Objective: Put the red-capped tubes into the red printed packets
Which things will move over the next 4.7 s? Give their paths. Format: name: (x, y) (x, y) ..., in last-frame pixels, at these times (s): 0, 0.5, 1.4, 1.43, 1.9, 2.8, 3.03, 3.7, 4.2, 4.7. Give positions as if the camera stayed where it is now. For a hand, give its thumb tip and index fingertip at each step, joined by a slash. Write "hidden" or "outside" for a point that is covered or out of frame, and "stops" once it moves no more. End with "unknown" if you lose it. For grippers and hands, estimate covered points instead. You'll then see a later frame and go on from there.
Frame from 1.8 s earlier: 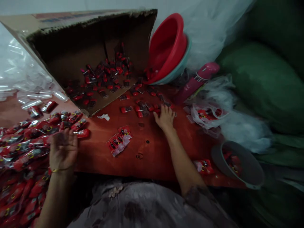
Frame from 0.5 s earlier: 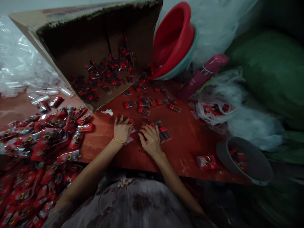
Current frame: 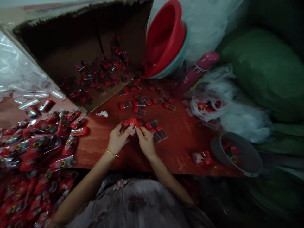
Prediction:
red printed packet: (133, 125) (130, 129) (131, 130) (131, 130) (131, 133) (130, 129) (128, 127) (129, 129) (125, 130) (126, 133)
red-capped tube: (149, 127) (149, 127) (144, 141) (144, 141) (142, 142) (139, 135) (136, 135) (134, 139) (131, 137) (126, 143)
right hand: (137, 128)/(133, 131) (144, 126)/(140, 127) (144, 143)/(145, 142) (143, 143)/(145, 142) (142, 144)/(144, 143) (139, 137)/(139, 139) (138, 138)/(136, 139) (135, 140)/(133, 142) (132, 140)/(130, 140) (131, 146)/(132, 148)

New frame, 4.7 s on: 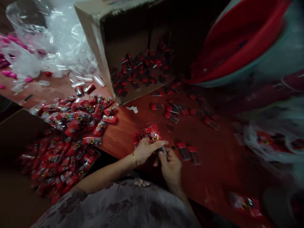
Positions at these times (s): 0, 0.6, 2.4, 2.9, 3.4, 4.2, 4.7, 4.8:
red printed packet: (154, 135) (144, 138) hidden hidden hidden hidden hidden hidden
stack of red printed packets: (140, 137) (140, 137) (140, 137) (140, 137) (148, 142) stops
left hand: (167, 142)/(168, 145) (153, 146)/(153, 151) (69, 126)/(85, 118) (139, 113)/(134, 111) (154, 138)/(153, 129) (155, 132)/(156, 128) (158, 132)/(159, 129) (158, 131)/(159, 126)
right hand: (159, 150)/(158, 152) (143, 151)/(152, 158) (181, 153)/(186, 146) unknown

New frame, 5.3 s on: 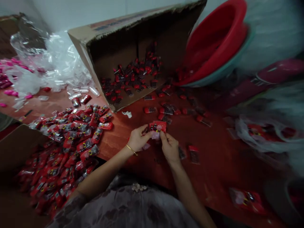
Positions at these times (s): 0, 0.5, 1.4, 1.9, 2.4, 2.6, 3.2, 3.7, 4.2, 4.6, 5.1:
red printed packet: (157, 129) (162, 131) (152, 133) (156, 136) (158, 141) (161, 142) (162, 146) (160, 147) (153, 138) (156, 141) (158, 147)
red-capped tube: (181, 152) (181, 152) (181, 152) (168, 158) (170, 158) (178, 151) hidden hidden (167, 156) (173, 165) (169, 165)
stack of red printed packets: (145, 145) (149, 139) (144, 140) (140, 140) stops
left hand: (154, 133)/(153, 127) (151, 136)/(149, 129) (158, 135)/(152, 137) (160, 137)/(157, 139) (162, 141)/(157, 145) (164, 142)/(159, 146) (164, 144)/(161, 145) (163, 145)/(157, 147) (152, 135)/(147, 138) (155, 137)/(150, 141) (157, 142)/(155, 144)
right hand: (161, 133)/(158, 140) (166, 133)/(164, 140) (174, 153)/(183, 145) (172, 161)/(166, 162) (173, 157)/(168, 159) (179, 154)/(178, 150) (169, 153)/(165, 151) (170, 151)/(166, 144) (168, 163)/(171, 153) (179, 168)/(172, 177) (174, 159)/(166, 172)

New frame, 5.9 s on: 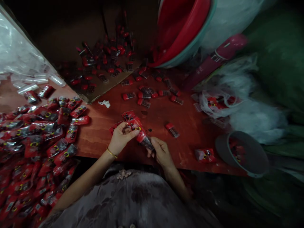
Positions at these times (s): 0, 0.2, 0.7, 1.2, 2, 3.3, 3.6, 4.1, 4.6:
red printed packet: (138, 130) (137, 128) (137, 127) (134, 123) (138, 125) (134, 126) (136, 130) (23, 157) hidden
red-capped tube: (146, 142) (146, 140) (145, 138) (144, 134) (145, 133) (143, 134) hidden hidden hidden
stack of red printed packets: (115, 129) (115, 129) (115, 129) (115, 129) (115, 129) (115, 129) (115, 129) (116, 136) (119, 129)
pile of filled red packets: (43, 125) (43, 125) (43, 125) (43, 125) (43, 125) (43, 125) (43, 125) (43, 125) (53, 132)
left hand: (140, 131)/(136, 124) (144, 135)/(139, 130) (145, 133)/(143, 132) (142, 132)/(141, 132) (146, 133)/(143, 139) (143, 129)/(141, 135) (143, 134)/(142, 143) (40, 157)/(36, 157) unknown
right hand: (151, 139)/(148, 148) (150, 138)/(147, 146) (150, 136)/(146, 142) (142, 139)/(139, 140) (145, 135)/(140, 141) (143, 137)/(141, 140) (141, 137)/(145, 141) (110, 145)/(111, 130) (79, 141)/(69, 111)

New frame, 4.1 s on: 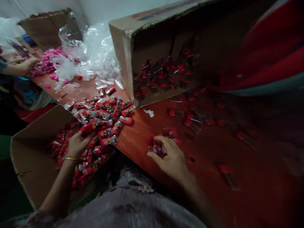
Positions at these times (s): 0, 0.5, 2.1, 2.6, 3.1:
red-capped tube: (228, 176) (228, 176) (228, 176) (226, 168) (207, 165)
stack of red printed packets: (156, 146) (159, 141) stops
pile of filled red packets: (101, 117) (107, 120) (84, 144) stops
right hand: (150, 152)/(153, 138) (119, 135)/(122, 108) (132, 158)/(130, 150) (224, 168)/(230, 161) (203, 112)/(210, 107)

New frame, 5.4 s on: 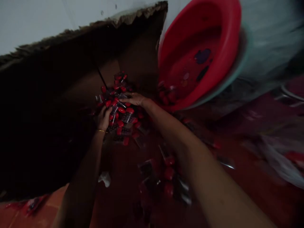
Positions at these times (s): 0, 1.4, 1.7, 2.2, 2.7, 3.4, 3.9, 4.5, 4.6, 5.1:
red printed packet: hidden (135, 214) (127, 207) (127, 224) (130, 225) outside outside outside outside outside
bunch of red-capped tubes: (121, 113) (173, 189) stops
left hand: (109, 109)/(108, 104) outside outside outside outside outside outside outside outside outside
right hand: (119, 100)/(123, 94) outside outside outside outside outside outside outside outside outside

